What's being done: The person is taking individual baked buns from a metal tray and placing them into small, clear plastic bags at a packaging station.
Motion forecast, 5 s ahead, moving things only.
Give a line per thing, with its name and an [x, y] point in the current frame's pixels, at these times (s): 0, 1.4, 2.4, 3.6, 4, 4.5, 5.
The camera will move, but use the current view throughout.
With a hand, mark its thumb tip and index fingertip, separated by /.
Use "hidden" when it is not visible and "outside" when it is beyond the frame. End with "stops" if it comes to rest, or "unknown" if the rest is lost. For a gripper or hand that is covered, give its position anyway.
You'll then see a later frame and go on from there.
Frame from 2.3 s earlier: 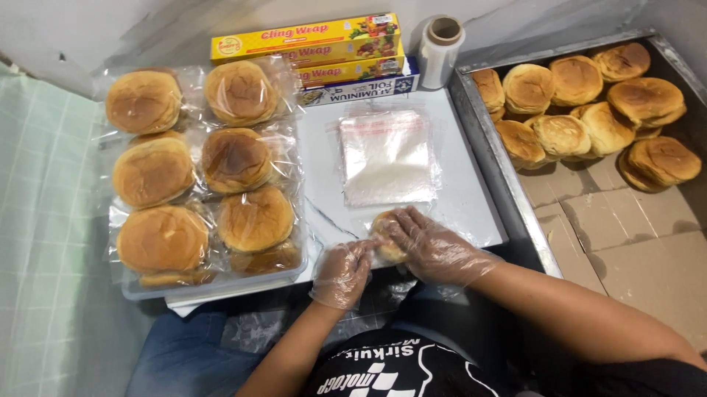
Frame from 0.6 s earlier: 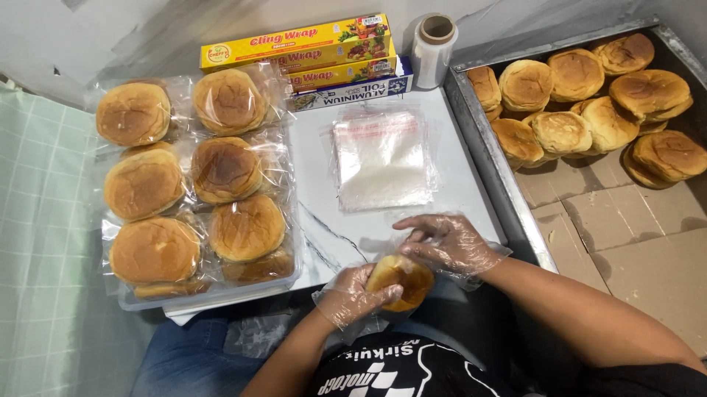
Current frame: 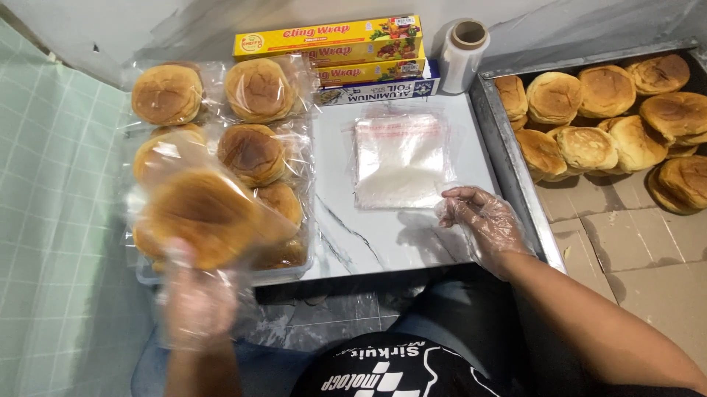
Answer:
bun in clear plastic bag: [199, 218] [157, 225] stops
small clear plastic bag: [400, 162] [400, 162] [400, 162] [400, 162] [402, 159] [425, 165] [413, 212]
left hand: [186, 244]/[196, 209] [158, 258]/[91, 274] [182, 338]/[141, 349] [436, 199]/[427, 179] [418, 182]/[417, 184] [385, 177]/[396, 177] [349, 214]/[361, 215]
right hand: [451, 203]/[446, 196] [451, 204]/[447, 199] [453, 202]/[448, 197] [493, 173]/[489, 168] [492, 173]/[488, 167] [463, 193]/[476, 159] [441, 214]/[449, 179]

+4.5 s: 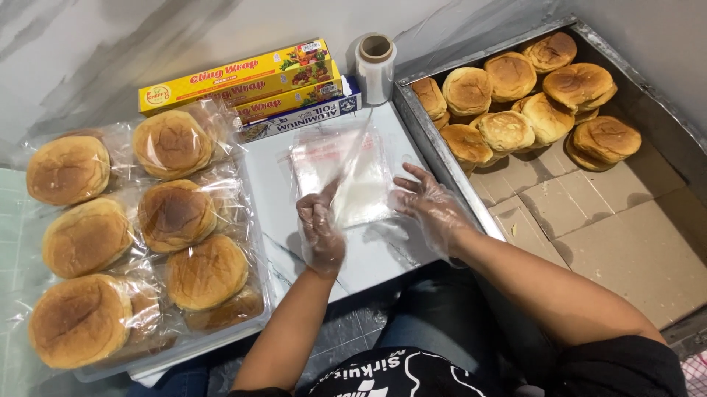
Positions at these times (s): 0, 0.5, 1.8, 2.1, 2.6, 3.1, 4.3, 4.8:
small clear plastic bag: [356, 182] [358, 229] [355, 231] [355, 231] [358, 234] [357, 234] [356, 261] [358, 260]
left hand: [320, 203]/[331, 200] [296, 246]/[309, 244] [330, 246]/[310, 243] [330, 245]/[306, 244] [333, 245]/[309, 243] [337, 248]/[308, 243] [356, 254]/[350, 257] [348, 247]/[344, 251]
right hand: [400, 200]/[406, 163] [384, 226]/[384, 189] [386, 218]/[378, 197] [384, 228]/[382, 201] [386, 229]/[377, 204] [384, 233]/[373, 205] [368, 255]/[367, 246] [373, 273]/[364, 260]

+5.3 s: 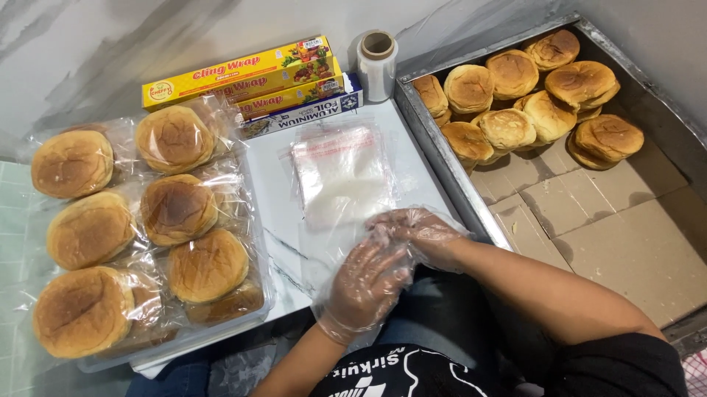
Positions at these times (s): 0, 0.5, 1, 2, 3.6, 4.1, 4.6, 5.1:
small clear plastic bag: [348, 245] [351, 230] [354, 230] [381, 283] [360, 251] [368, 256] [372, 261] [374, 265]
round golden bun: [610, 137] [610, 137] [610, 137] [610, 137] [610, 137] [620, 129] [644, 143] [519, 99]
left hand: [404, 267]/[407, 258] [318, 237]/[282, 212] [325, 242]/[315, 238] [371, 245]/[369, 239] [335, 238]/[339, 234] [338, 241]/[342, 245] [339, 246]/[348, 255] [342, 261]/[349, 265]
right hand: [381, 230]/[363, 226] [385, 221]/[374, 210] [387, 219]/[382, 186] [383, 233]/[376, 228] [647, 137]/[664, 153] [597, 141]/[627, 150] [661, 153]/[634, 154] [529, 103]/[523, 95]

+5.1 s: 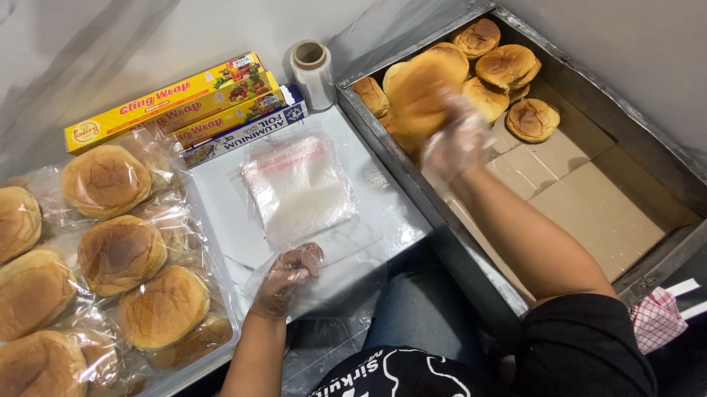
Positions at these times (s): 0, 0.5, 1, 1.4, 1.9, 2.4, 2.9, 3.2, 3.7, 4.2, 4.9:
small clear plastic bag: [340, 272] [339, 282] [342, 306] [338, 318] [325, 260] [329, 254] [326, 259] [322, 257] [323, 258] [323, 258] [316, 252]
round golden bun: [425, 94] [327, 227] [342, 271] [340, 316] [322, 262] [322, 256] [317, 261] [312, 259] [314, 262] [315, 262] [307, 259]
left hand: [306, 274]/[315, 277] [309, 271]/[312, 268] [308, 261]/[309, 257] [346, 261]/[346, 254] [229, 238]/[272, 210] [308, 249]/[309, 233] [318, 256]/[318, 248] [314, 254]/[314, 246] [313, 258]/[312, 248] [311, 261]/[311, 243] [305, 254]/[307, 245]
right hand: [452, 93]/[447, 86] [345, 219]/[329, 193] [351, 252]/[332, 239] [355, 288]/[333, 277] [336, 246]/[310, 209] [329, 241]/[318, 215] [335, 239]/[324, 216] [335, 242]/[326, 217] [338, 241]/[327, 220] [337, 243]/[326, 221] [339, 248]/[329, 226]

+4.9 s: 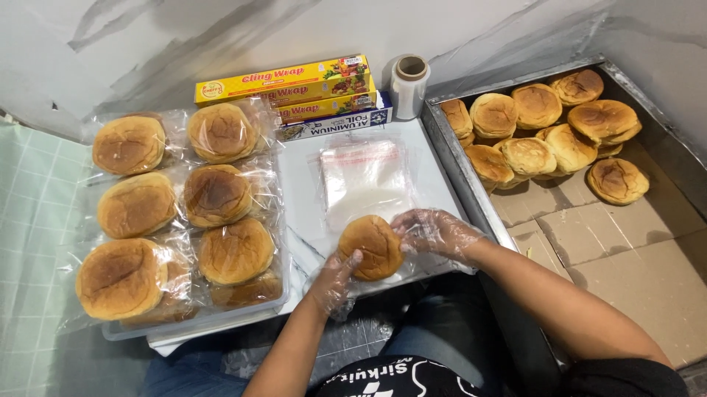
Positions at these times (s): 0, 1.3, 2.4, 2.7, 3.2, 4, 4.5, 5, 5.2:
small clear plastic bag: [373, 245] [359, 231] [385, 247] [373, 242] [367, 239] [362, 235] [368, 239] stops
round golden bun: [370, 247] [353, 237] [389, 255] [374, 250] [366, 244] [365, 242] [370, 249] stops
left hand: [362, 245]/[363, 237] [345, 240]/[347, 227] [358, 243]/[352, 223] [327, 236]/[341, 230] [312, 239]/[324, 232] [345, 239]/[339, 224] [342, 239]/[346, 220] [328, 233]/[340, 219] [333, 228]/[342, 220]
right hand: [401, 246]/[394, 224] [433, 185]/[431, 177] [387, 225]/[393, 221] [391, 221]/[397, 213] [399, 205]/[398, 198] [400, 230]/[392, 210] [392, 220]/[388, 204] [390, 215]/[389, 214] [385, 229]/[383, 223]

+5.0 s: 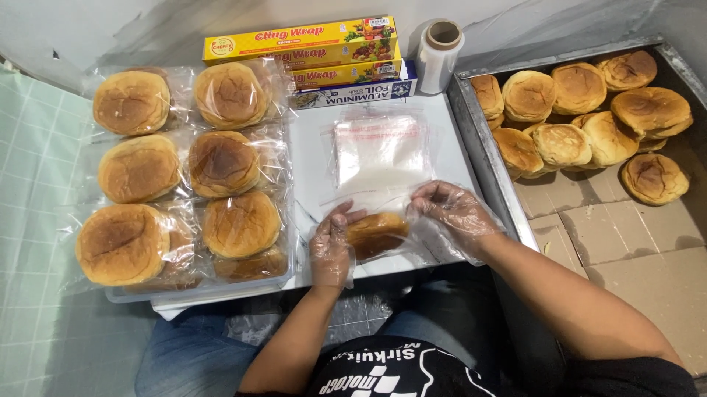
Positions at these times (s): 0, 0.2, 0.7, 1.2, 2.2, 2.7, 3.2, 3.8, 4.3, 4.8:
small clear plastic bag: [376, 226] [376, 228] [382, 219] [376, 252] [381, 256] [373, 257] [371, 253] [375, 271] [371, 292] [377, 287]
round golden bun: [377, 235] [376, 236] [382, 220] [376, 245] [380, 255] [373, 255] [370, 252] [375, 268] [370, 290] [377, 285]
left hand: [338, 215]/[351, 200] [343, 210]/[354, 201] [338, 223]/[354, 211] [355, 280]/[354, 280] [349, 269]/[348, 284] [346, 268]/[346, 281] [340, 266]/[337, 270] [368, 278]/[369, 253] [370, 290]/[372, 269] [370, 288]/[369, 271]
right hand: [407, 201]/[405, 199] [400, 216]/[397, 209] [413, 201]/[414, 198] [405, 264]/[404, 257] [420, 252]/[424, 253] [389, 280]/[381, 251] [375, 287]/[364, 245] [395, 260]/[386, 268] [399, 257]/[387, 244] [403, 231]/[388, 232]

